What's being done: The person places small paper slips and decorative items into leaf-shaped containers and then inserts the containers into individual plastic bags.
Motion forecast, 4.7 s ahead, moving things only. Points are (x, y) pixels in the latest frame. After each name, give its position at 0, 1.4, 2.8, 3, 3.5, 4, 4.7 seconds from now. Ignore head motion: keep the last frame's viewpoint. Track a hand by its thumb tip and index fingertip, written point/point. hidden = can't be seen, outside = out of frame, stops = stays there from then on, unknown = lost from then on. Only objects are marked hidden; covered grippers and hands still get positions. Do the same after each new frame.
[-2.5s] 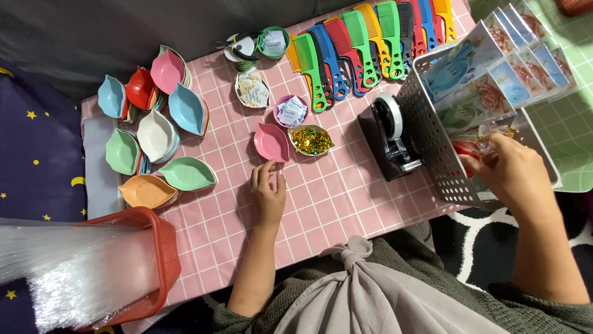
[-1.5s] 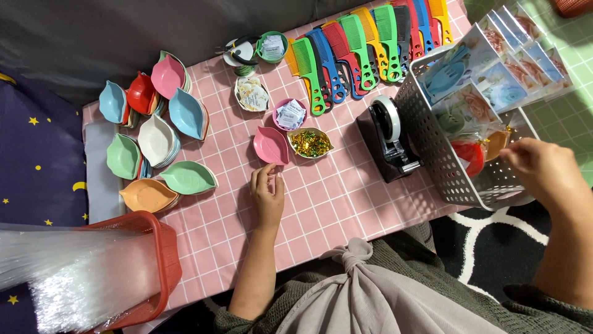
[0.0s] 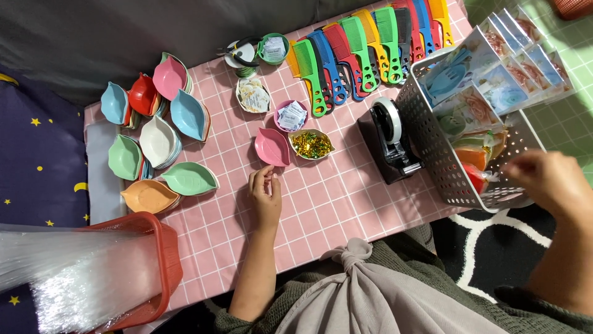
pink leaf-shaped dish: (272, 148) (272, 148) (270, 149) (270, 147) (256, 127) (257, 160) (265, 169)
clear plastic bag: hidden hidden hidden (246, 202) (272, 192) (272, 193) (277, 210)
left hand: (271, 177)/(272, 167) (233, 221)/(229, 213) (182, 240)/(174, 240) (223, 199)/(221, 195) (255, 180)/(253, 176) (259, 172)/(253, 166) (274, 180)/(252, 155)
right hand: (505, 171)/(508, 172) (417, 172)/(420, 176) (276, 125)/(273, 119) (275, 125)/(274, 121) (285, 100)/(273, 80) (266, 127)/(254, 121) (269, 139)/(264, 133)

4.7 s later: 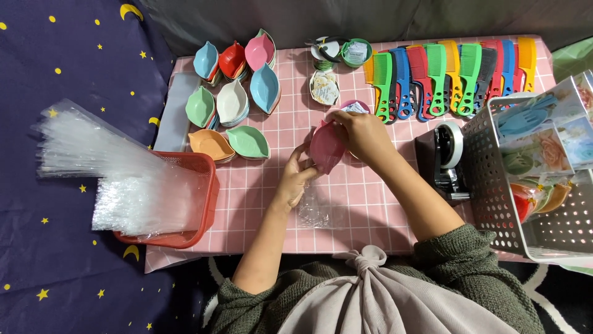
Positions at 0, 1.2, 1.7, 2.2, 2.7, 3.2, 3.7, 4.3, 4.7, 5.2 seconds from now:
pink leaf-shaped dish: (327, 148) (320, 159) (320, 158) (321, 158) (329, 158) (329, 159) (330, 165) (335, 160) stops
clear plastic bag: (318, 193) (316, 183) (315, 182) (316, 183) (323, 179) (324, 178) (327, 174) (333, 159) stops
small white paper slip: hidden hidden (359, 112) (365, 101) (333, 135) (330, 158) (329, 165) stops
left hand: (325, 165)/(312, 137) (310, 159)/(311, 156) (310, 158)/(310, 156) (309, 157)/(312, 152) (316, 153)/(318, 153) (316, 152)/(319, 153) (316, 148)/(318, 148) (325, 169)/(326, 163) stops
right hand: (334, 126)/(331, 120) (363, 101)/(362, 99) (361, 111)/(364, 109) (372, 101)/(371, 100) (341, 127)/(335, 128) (331, 141)/(330, 138) (332, 143)/(331, 142) (341, 130)/(343, 126) (346, 137)/(349, 132) (345, 139)/(347, 139)

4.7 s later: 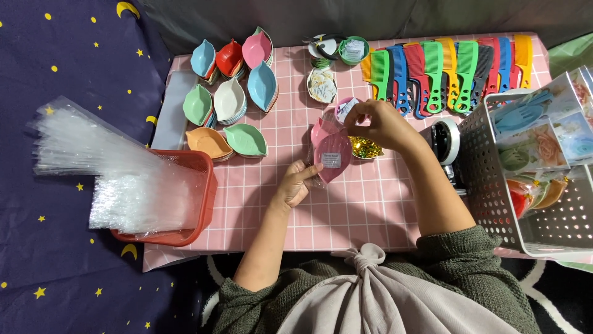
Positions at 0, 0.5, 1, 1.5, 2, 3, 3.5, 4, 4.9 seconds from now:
small white paper slip: (331, 160) (331, 162) (331, 168) (332, 150) (347, 157) (336, 165) (335, 169) (333, 162) (331, 168)
left hand: (324, 163)/(325, 159) (324, 162)/(327, 157) (321, 162)/(324, 157) (324, 151)/(320, 129) (314, 134)/(321, 130) (317, 137)/(319, 133) (320, 149)/(318, 144) (319, 139)/(321, 141) (321, 144)/(324, 138)
right hand: (344, 134)/(347, 129) (343, 135)/(345, 135) (342, 133)/(339, 135) (346, 126)/(344, 121) (351, 130)/(349, 123) (344, 133)/(344, 133) (331, 148)/(339, 146) (333, 144)/(337, 134) (333, 144)/(336, 131)

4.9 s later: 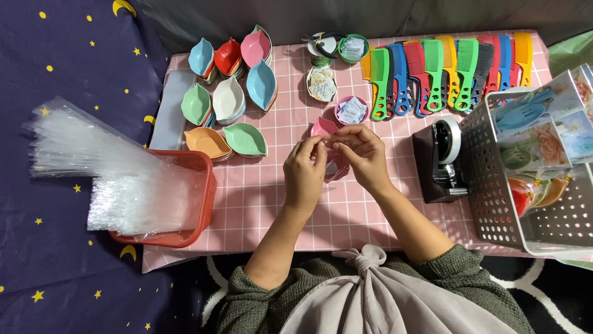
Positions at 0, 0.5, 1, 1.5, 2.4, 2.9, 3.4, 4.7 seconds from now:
left hand: (320, 144)/(323, 139) (329, 149)/(326, 142) (322, 146)/(321, 144) (322, 143)/(322, 146) (323, 150)/(323, 150) (320, 146)/(320, 150) (326, 148)/(324, 143) (326, 145)/(325, 142)
right hand: (332, 145)/(335, 132) (334, 145)/(337, 132) (330, 146)/(330, 136) (328, 147)/(324, 142) (330, 147)/(330, 134) (328, 148)/(325, 145) stops

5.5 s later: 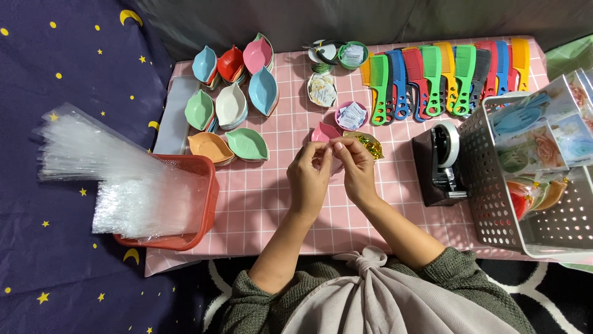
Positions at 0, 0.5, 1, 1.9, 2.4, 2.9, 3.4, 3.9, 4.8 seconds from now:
pink leaf-shaped dish: (336, 164) (337, 166) (337, 165) (335, 171) (331, 170) (327, 182) (335, 195) (325, 196) (323, 197)
clear plastic bag: (335, 162) (336, 164) (337, 163) (334, 169) (330, 169) (327, 180) (333, 194) (323, 194) (321, 196)
left hand: (329, 150)/(327, 148) (327, 147)/(327, 149) (327, 147)/(329, 147) (327, 149)/(327, 152) (319, 149)/(323, 152) (328, 166)/(336, 147) (324, 178)/(326, 171) (314, 179)/(317, 175) (313, 179)/(313, 176)
right hand: (339, 143)/(331, 140) (338, 146)/(332, 147) (334, 145)/(328, 146) (332, 148)/(331, 146) (326, 152)/(328, 147) (323, 157)/(324, 155) (319, 178)/(321, 174) (321, 228)/(321, 187) (320, 224)/(318, 193)

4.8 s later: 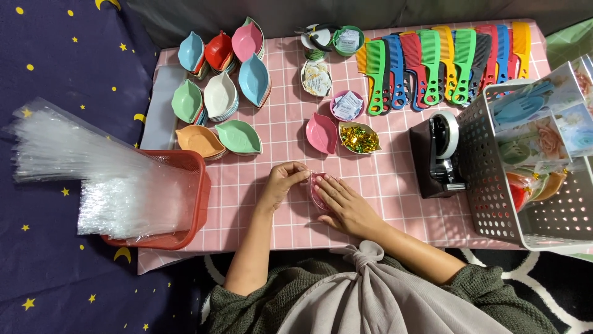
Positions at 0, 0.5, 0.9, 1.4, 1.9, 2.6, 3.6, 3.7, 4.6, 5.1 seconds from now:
pink leaf-shaped dish: (320, 191) (314, 189) (314, 195) (313, 189) (319, 189) (330, 192) (329, 194) (331, 192) (330, 199) (327, 200)
clear plastic bag: (318, 189) (313, 189) (314, 194) (315, 192) (318, 189) (330, 189) (329, 191) (331, 189) (330, 195) (327, 197)
small white paper slip: hidden (317, 203) (314, 206) (315, 201) (318, 199) (332, 200) (328, 203) (331, 200) (328, 207) (324, 210)
gold twist tie: hidden hidden hidden (376, 135) (370, 134) (328, 169) stops
left hand: (309, 172)/(309, 168) (308, 161)/(310, 160) (312, 167)/(315, 163) (306, 160)/(312, 154) (318, 165)/(321, 158) (325, 169)/(328, 163) (323, 170)/(325, 167) (322, 170)/(326, 168) (327, 173)/(330, 171) (323, 172)/(325, 171)
right hand: (317, 218)/(314, 187) (318, 219)/(314, 191) (385, 132)/(386, 123) (379, 135)/(377, 133) (372, 137)/(372, 136) (330, 174)/(331, 171) (330, 177)/(331, 174) (335, 174)/(333, 171) (331, 172)/(327, 169) (331, 171)/(328, 169)

